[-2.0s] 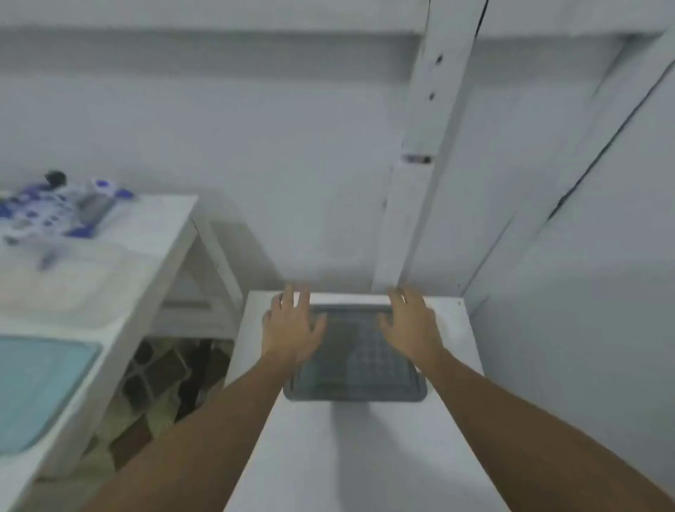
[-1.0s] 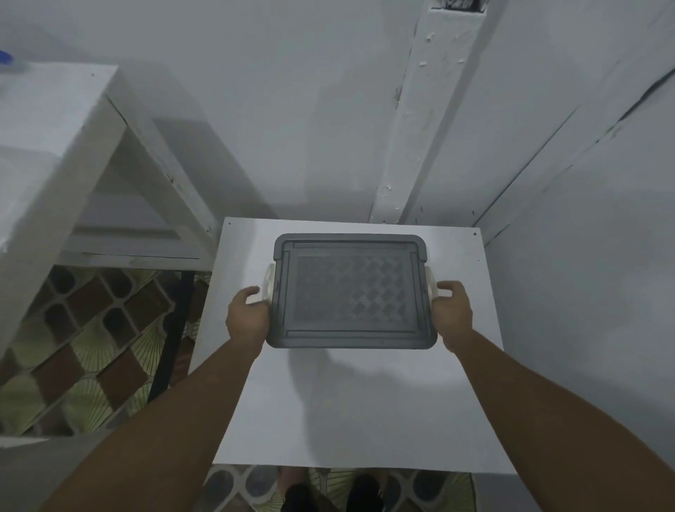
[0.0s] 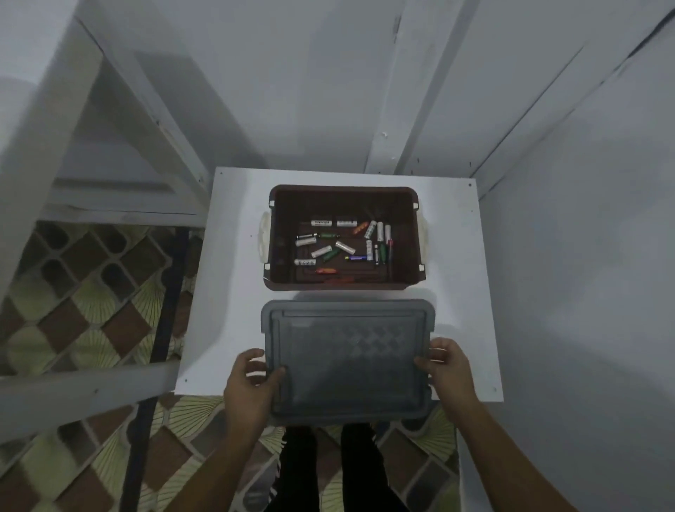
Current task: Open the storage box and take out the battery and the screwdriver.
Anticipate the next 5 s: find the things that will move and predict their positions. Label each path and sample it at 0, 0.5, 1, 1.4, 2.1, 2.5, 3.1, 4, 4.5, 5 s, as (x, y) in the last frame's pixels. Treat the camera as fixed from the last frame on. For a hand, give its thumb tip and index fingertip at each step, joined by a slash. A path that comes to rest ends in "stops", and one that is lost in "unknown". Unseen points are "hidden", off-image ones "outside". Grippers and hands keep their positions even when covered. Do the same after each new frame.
gray plastic box lid: (348, 361) (343, 348) (343, 345) (344, 336) stops
handful of mostly white batteries: (310, 247) (310, 247) (310, 247) (310, 247) (312, 245) (321, 251) (315, 248) (306, 245) (314, 260) (308, 253)
left hand: (283, 369)/(266, 355) (294, 349)/(278, 340) (295, 332)/(279, 325) (318, 261)/(322, 247) (316, 261)/(314, 248) (323, 272)/(337, 262) (324, 247)/(321, 248) (317, 244)/(311, 235) (319, 233)/(321, 242) (313, 231)/(311, 250)
right hand: (415, 362)/(424, 352) (402, 347)/(412, 335) (396, 339)/(403, 322) (366, 261)/(357, 254) (357, 254)/(343, 243) (345, 252)/(342, 243) (350, 237)/(348, 233) (351, 237)/(357, 240) (352, 243)/(347, 233) (337, 254)/(344, 244)

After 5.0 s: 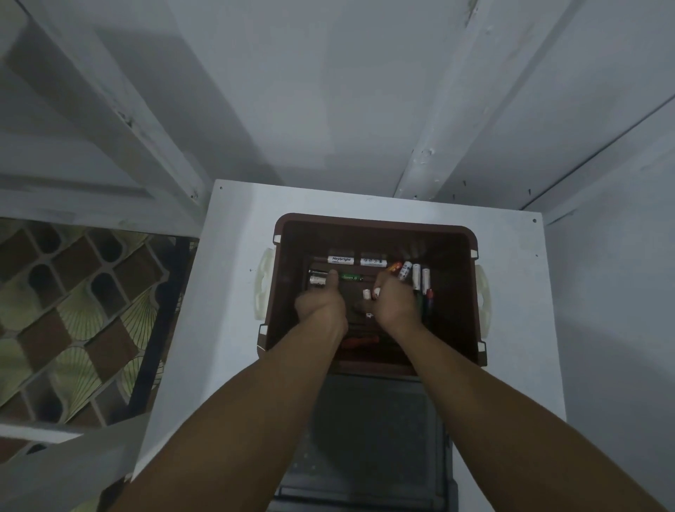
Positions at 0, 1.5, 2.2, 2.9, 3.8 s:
handful of mostly white batteries: (322, 296) (316, 272) (313, 281) (336, 276) (316, 269)
handful of mixed-color batteries: (382, 292) (396, 271) (391, 289) (389, 292) (387, 276)
left hand: (330, 271)/(327, 292) (330, 262)/(310, 261) (322, 262)/(328, 281) (356, 276)/(343, 269) (331, 266)/(336, 266)
right hand: (360, 304)/(370, 291) (377, 271)/(392, 264) (383, 281)/(386, 264) (377, 266)/(385, 259) (370, 260)/(380, 264)

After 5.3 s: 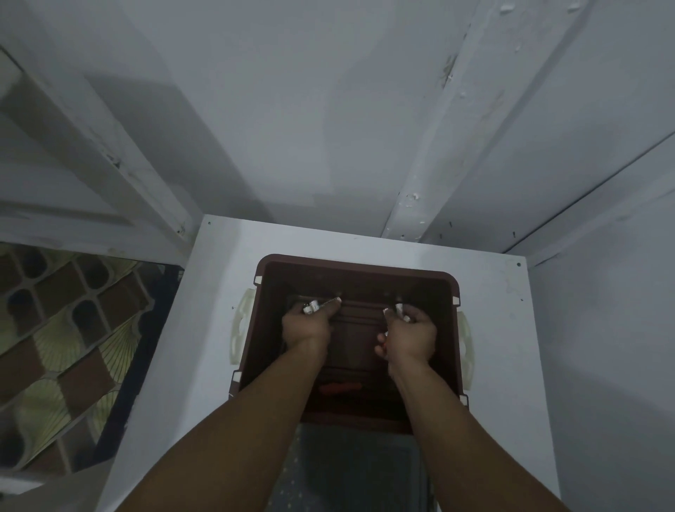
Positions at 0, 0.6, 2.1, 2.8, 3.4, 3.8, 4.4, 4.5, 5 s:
handful of mostly white batteries: (313, 307) (313, 311) hidden outside outside outside stops
handful of mixed-color batteries: (400, 315) (382, 326) hidden outside outside outside outside stops
right hand: (389, 311)/(398, 303) (378, 319)/(379, 321) unknown

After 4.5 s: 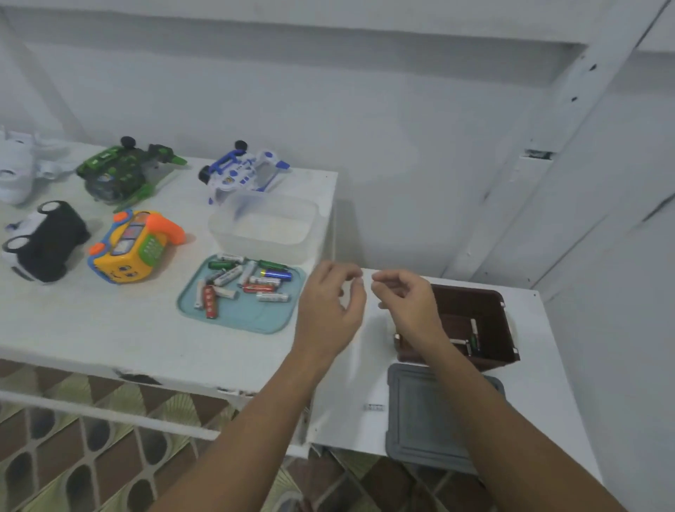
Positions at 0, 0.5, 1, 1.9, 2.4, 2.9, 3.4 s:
few white batteries: (374, 406) (374, 406) (375, 395) (462, 344) (453, 345) (438, 330) (417, 320)
few dark batteries: (475, 341) (475, 341) (475, 341) (473, 339) (470, 339) (470, 335) (434, 342)
left hand: (354, 279)/(359, 276) (379, 405)/(384, 391) (378, 398)/(380, 393) (463, 342)/(461, 337) (451, 344)/(448, 334) (436, 323)/(446, 324) (416, 316)/(425, 319)
right hand: (373, 284)/(372, 280) (470, 344)/(467, 344) (480, 343)/(469, 343) (475, 334)/(468, 325) (471, 332)/(474, 325) (465, 334)/(459, 334) (436, 340)/(438, 338)

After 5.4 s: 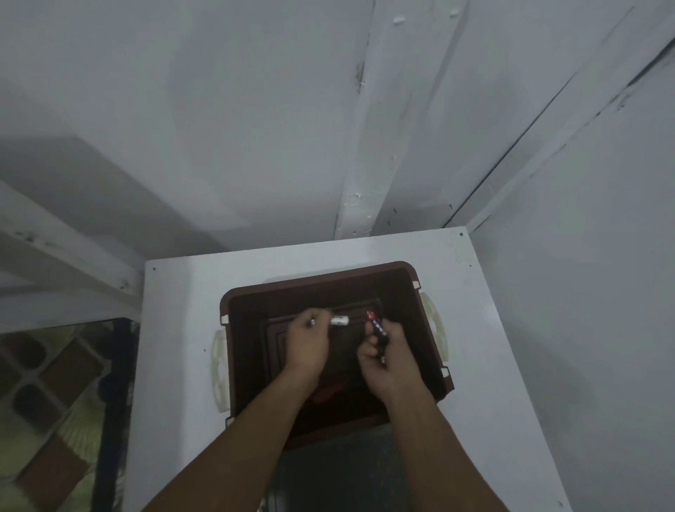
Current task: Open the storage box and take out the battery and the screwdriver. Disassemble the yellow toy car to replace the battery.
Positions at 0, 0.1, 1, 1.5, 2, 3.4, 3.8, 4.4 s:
red-handled screwdriver: (332, 391) (332, 391) (325, 385) (262, 368) hidden hidden hidden hidden
few white batteries: (335, 320) (320, 328) (292, 387) (218, 477) hidden hidden hidden hidden
few dark batteries: hidden (374, 329) (357, 359) (362, 390) hidden hidden hidden hidden
left hand: (326, 314)/(333, 320) (311, 316)/(316, 326) (306, 353)/(292, 358) (221, 442)/(196, 480) unknown

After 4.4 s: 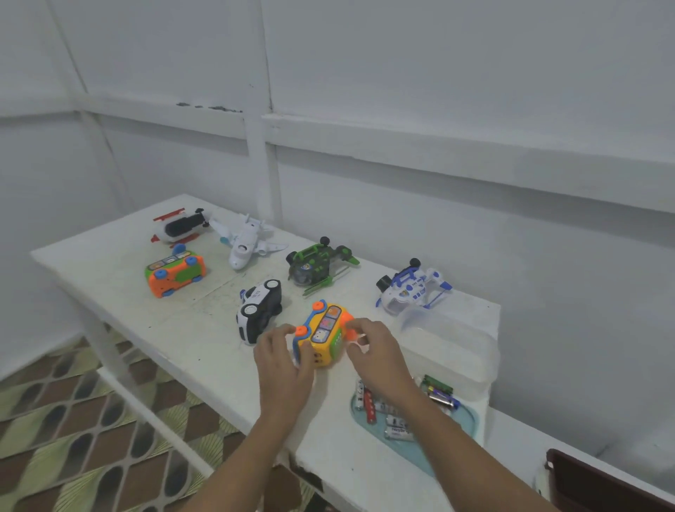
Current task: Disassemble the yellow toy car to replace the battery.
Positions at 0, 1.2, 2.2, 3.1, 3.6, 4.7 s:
red-handled screwdriver: (386, 372) (386, 372) (323, 297) (306, 307) (306, 308) (312, 310)
yellow toy car: (324, 334) (342, 347) (346, 347) stops
left hand: (303, 339)/(296, 330) (304, 351)/(307, 305) (306, 353)/(310, 308) (304, 350)/(311, 308) (304, 350)/(308, 305) (310, 351)/(315, 300)
right hand: (351, 344)/(342, 323) (324, 333)/(316, 321) (327, 303)/(332, 276) (311, 307)/(320, 288) (311, 310)/(319, 288) (307, 312)/(317, 297)

